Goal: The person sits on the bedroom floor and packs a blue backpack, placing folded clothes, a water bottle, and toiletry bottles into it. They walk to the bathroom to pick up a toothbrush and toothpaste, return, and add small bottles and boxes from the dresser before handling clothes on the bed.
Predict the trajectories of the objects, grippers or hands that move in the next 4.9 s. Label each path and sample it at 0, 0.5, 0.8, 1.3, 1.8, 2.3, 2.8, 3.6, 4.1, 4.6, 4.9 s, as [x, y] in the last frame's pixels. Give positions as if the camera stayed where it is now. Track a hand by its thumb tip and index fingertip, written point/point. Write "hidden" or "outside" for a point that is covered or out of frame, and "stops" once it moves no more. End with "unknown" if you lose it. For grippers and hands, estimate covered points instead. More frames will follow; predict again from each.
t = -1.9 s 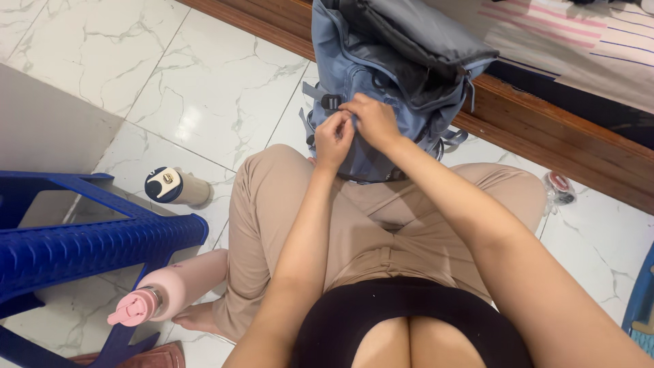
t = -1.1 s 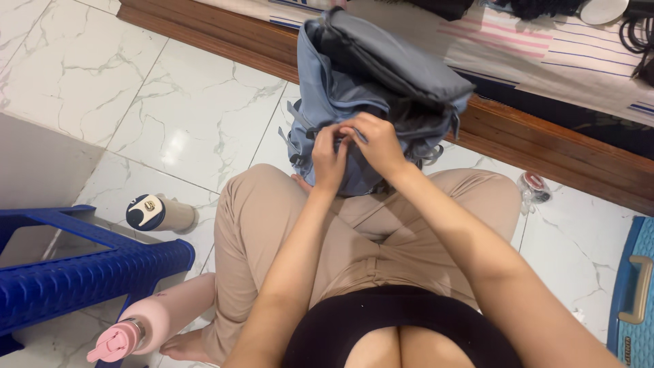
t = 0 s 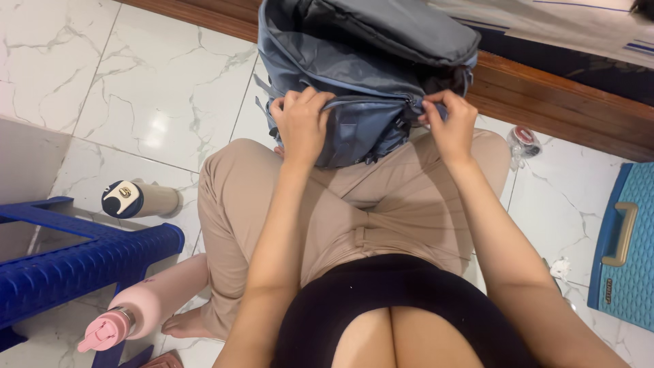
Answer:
blue-gray backpack: [363, 74] [358, 80] [358, 76] [363, 77] [367, 71] [367, 59] stops
light blue notebook with snap strap: hidden hidden [357, 129] [357, 129] [357, 129] [349, 127] [475, 72] outside outside hidden hidden
left hand: [330, 109]/[333, 99] [379, 133]/[385, 114] [374, 140]/[372, 127] [368, 172]/[370, 172] [364, 175]/[353, 165] [330, 150]/[330, 119] [407, 95]/[391, 59] outside outside outside [348, 103]/[349, 94]
right hand: [425, 101]/[425, 102] [414, 118]/[409, 115] [399, 138]/[394, 138] [376, 128]/[379, 121] [370, 110]/[384, 101] [347, 146]/[364, 129] [412, 138]/[426, 104] [557, 65]/[573, 46] outside outside [380, 98]/[375, 94]

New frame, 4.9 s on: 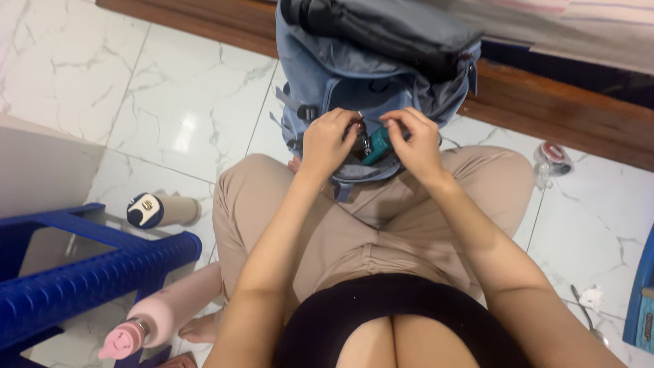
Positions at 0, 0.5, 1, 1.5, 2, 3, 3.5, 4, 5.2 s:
blue-gray backpack: [373, 84] [382, 101] [372, 84] stops
glass perfume bottle with silver cap: [361, 145] [346, 153] [372, 138] [324, 158] [331, 157] [370, 154] [423, 117] [433, 74] [377, 82]
orange spray bottle with brown cap: hidden hidden [353, 149] [352, 144] [359, 143] [385, 133] [444, 87] [459, 76] [414, 73]
left hand: [357, 126]/[357, 117] [364, 185]/[349, 168] [364, 164]/[345, 138] [324, 148]/[322, 141] [345, 158]/[346, 145] [376, 155]/[387, 148] [427, 114]/[434, 110] [445, 82]/[440, 91] [385, 84]/[385, 103]
right hand: [389, 121]/[385, 117] [362, 164]/[352, 136] [369, 147]/[374, 130] [359, 139]/[363, 124] [350, 154]/[360, 131] [566, 202]/[573, 194] [532, 232]/[549, 210] [511, 250]/[533, 226] [401, 135]/[426, 91]

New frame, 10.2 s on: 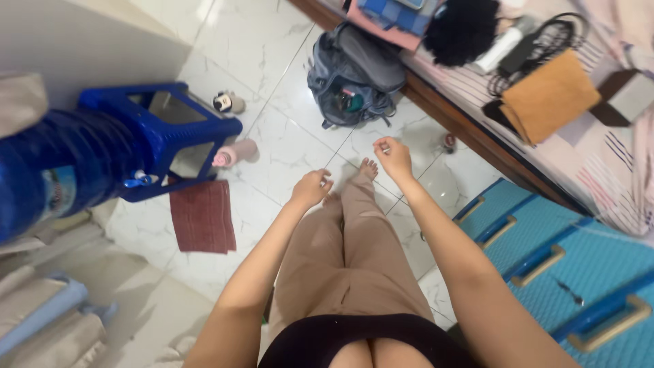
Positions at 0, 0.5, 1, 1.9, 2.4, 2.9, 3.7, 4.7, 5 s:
green pump bottle: hidden hidden hidden [328, 107] [293, 133] [53, 321] outside outside outside
teal shampoo bottle: [355, 103] [355, 103] [354, 107] [368, 108] [328, 112] [59, 302] outside outside outside
left hand: [332, 182]/[330, 175] [344, 115]/[345, 104] [343, 111]/[344, 97] [325, 95]/[321, 86] [274, 99]/[280, 95] outside outside outside outside
right hand: [376, 148]/[377, 145] [357, 117]/[359, 109] [352, 115]/[362, 99] [381, 113]/[387, 108] [344, 93]/[346, 86] [57, 227]/[75, 195] outside outside outside

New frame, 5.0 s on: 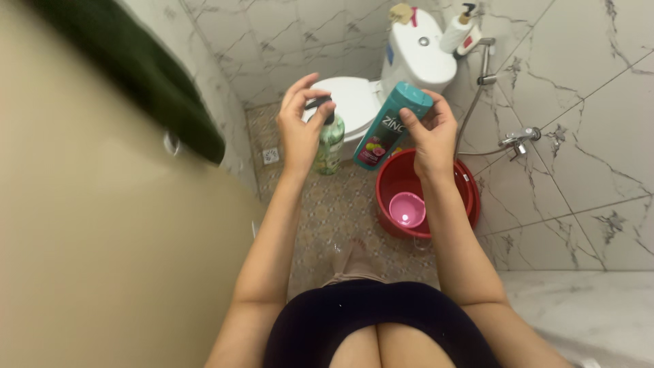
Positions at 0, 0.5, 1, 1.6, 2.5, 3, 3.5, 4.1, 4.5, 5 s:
green pump bottle: [328, 141] [357, 27] outside [392, 13] [445, 145] outside outside outside outside hidden
teal shampoo bottle: [391, 127] outside outside outside outside hidden hidden hidden hidden hidden
left hand: [333, 101]/[324, 93] [367, 8]/[359, 0] outside [396, 4]/[397, 1] [494, 106]/[505, 121] outside outside outside outside unknown
right hand: [402, 107]/[414, 90] [412, 3]/outside outside [444, 21]/[458, 3] [422, 152]/[448, 159] outside outside outside outside unknown

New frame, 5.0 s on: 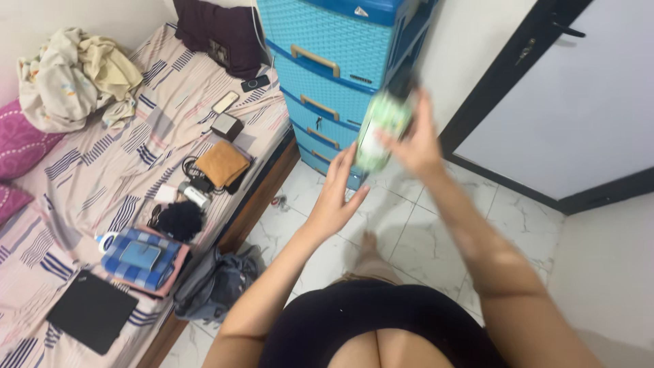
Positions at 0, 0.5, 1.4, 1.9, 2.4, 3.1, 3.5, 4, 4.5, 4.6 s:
blue-gray backpack: [215, 284] [215, 284] [215, 284] [215, 284] [215, 284] [239, 270] [241, 271] [222, 278] stops
green pump bottle: [384, 128] outside hidden hidden hidden hidden hidden hidden hidden hidden
toothbrush and toothpaste bundle: hidden hidden hidden hidden [255, 280] [255, 280] [261, 280] [243, 281] [213, 279] [203, 291]
left hand: [367, 189]/[355, 145] outside [245, 102]/[244, 90] [242, 312]/[234, 321] [246, 283]/[241, 286] [258, 286]/[258, 286] [266, 279]/[265, 277] [247, 282]/[235, 285] [228, 279]/[222, 285] [218, 292]/[207, 298]
right hand: [378, 132]/[415, 80] outside [289, 25]/[286, 22] [190, 220]/[187, 222] [236, 266]/[236, 265] [257, 275]/[256, 274] [259, 276]/[260, 270] [251, 273]/[250, 271] [225, 280]/[226, 278] [219, 292]/[221, 293]

